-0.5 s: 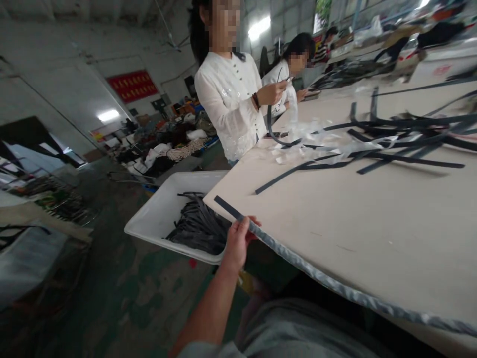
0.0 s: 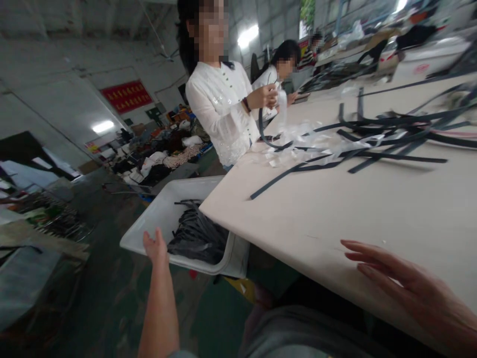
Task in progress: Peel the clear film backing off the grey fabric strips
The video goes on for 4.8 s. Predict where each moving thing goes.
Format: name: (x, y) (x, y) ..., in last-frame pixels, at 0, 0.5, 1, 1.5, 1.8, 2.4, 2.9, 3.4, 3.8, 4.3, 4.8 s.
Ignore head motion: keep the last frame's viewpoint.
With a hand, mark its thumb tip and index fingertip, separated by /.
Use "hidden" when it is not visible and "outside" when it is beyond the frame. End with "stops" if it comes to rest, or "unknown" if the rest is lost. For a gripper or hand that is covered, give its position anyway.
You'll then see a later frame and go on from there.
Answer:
dark grey fabric strip: (309, 166) (309, 166) (332, 167) outside outside outside outside outside outside outside outside
clear plastic film sleeve: hidden hidden hidden hidden hidden (348, 152) (395, 122) (466, 188) (468, 203) outside outside
left hand: (155, 230)/(144, 233) (245, 175)/(233, 166) (293, 189)/(288, 191) unknown
right hand: (352, 266)/(338, 246) outside outside outside outside outside outside outside outside/(461, 212) outside outside

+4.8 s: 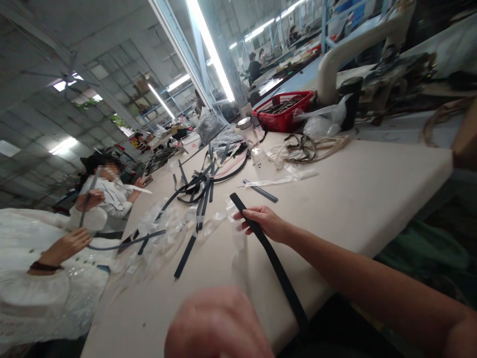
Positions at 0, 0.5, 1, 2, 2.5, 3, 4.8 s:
dark grey fabric strip: (288, 288) (292, 293) (290, 295) (287, 303) (303, 300) (339, 314) outside
clear plastic film sleeve: (239, 244) (244, 249) (244, 249) (234, 227) (231, 226) (233, 230) (251, 246)
left hand: (239, 283)/(235, 278) (249, 252)/(252, 248) (253, 273)/(257, 274) (214, 250)/(216, 251) (220, 265)/(218, 264) (241, 277)/(238, 274) (342, 323)/(339, 320)
right hand: (242, 211)/(235, 218) (244, 207)/(238, 214) (244, 209)/(238, 213) (239, 273)/(248, 293) (285, 296)/(285, 311) (310, 302)/(326, 318) unknown

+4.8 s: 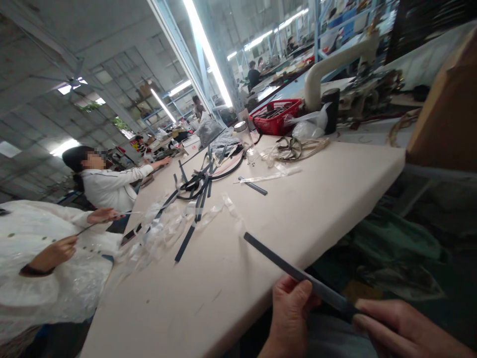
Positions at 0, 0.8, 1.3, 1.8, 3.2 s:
dark grey fabric strip: (347, 310) (330, 306) (311, 295) (297, 283) (252, 282)
clear plastic film sleeve: (240, 227) (241, 216) (255, 233) (250, 233) (227, 245)
left hand: (306, 278)/(306, 278) (286, 263)/(282, 263) (290, 272)/(289, 272) (286, 272)/(284, 274) (216, 220)/(217, 214)

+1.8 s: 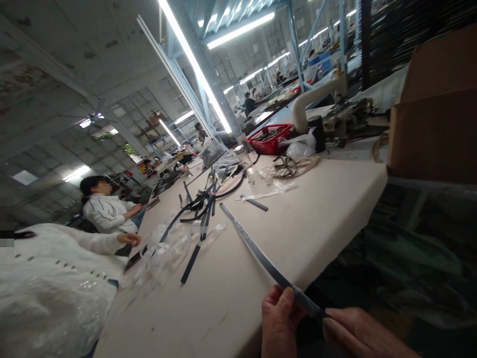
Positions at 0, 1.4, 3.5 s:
dark grey fabric strip: (302, 298) (257, 297) outside
clear plastic film sleeve: (253, 249) (232, 261) outside
left hand: (290, 286)/(289, 290) (222, 237)/(222, 232) unknown

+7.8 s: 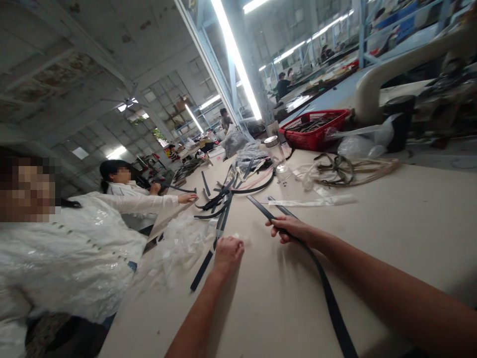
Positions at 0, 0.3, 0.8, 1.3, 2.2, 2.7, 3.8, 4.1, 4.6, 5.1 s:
dark grey fabric strip: (328, 288) (328, 291) (337, 300) (332, 317) (323, 299) (309, 331) (299, 323) (323, 317) (331, 334) (311, 331)
clear plastic film sleeve: (235, 245) (215, 260) (209, 275) (251, 282) (232, 261) (220, 265) (226, 258) (220, 268) (221, 267) (242, 274)
left hand: (243, 248)/(246, 246) (217, 261)/(213, 264) (202, 291)/(205, 288) (251, 302)/(258, 301) (247, 270)/(247, 273) (219, 263)/(220, 264) (220, 261)/(234, 258) (198, 262)/(203, 263) (222, 280)/(220, 286) (264, 285)/(264, 288)
right hand: (269, 220)/(267, 225) (267, 222)/(267, 226) (259, 244)/(255, 250) (252, 267)/(247, 276) (259, 234)/(255, 247) (277, 311)/(293, 336) (268, 302)/(272, 321) (281, 285)/(284, 300) (285, 283)/(286, 301) (253, 260)/(249, 269)

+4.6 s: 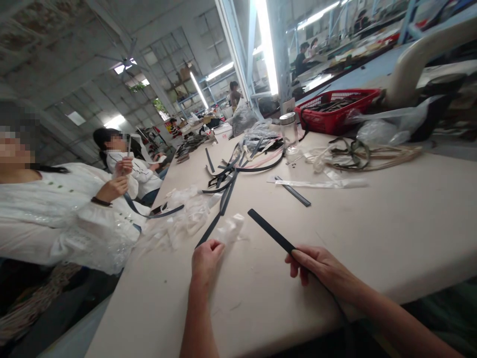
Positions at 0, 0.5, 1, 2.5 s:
dark grey fabric strip: (328, 290) (310, 287) (311, 285) (324, 297)
clear plastic film sleeve: (230, 232) (250, 236) (248, 240) (228, 231)
left hand: (227, 245)/(224, 249) (270, 250)/(268, 252) (269, 251)/(268, 252) (233, 232)/(234, 233)
right hand: (290, 249)/(287, 264) (262, 227)/(255, 236) (263, 225)/(257, 234) (295, 278)/(308, 302)

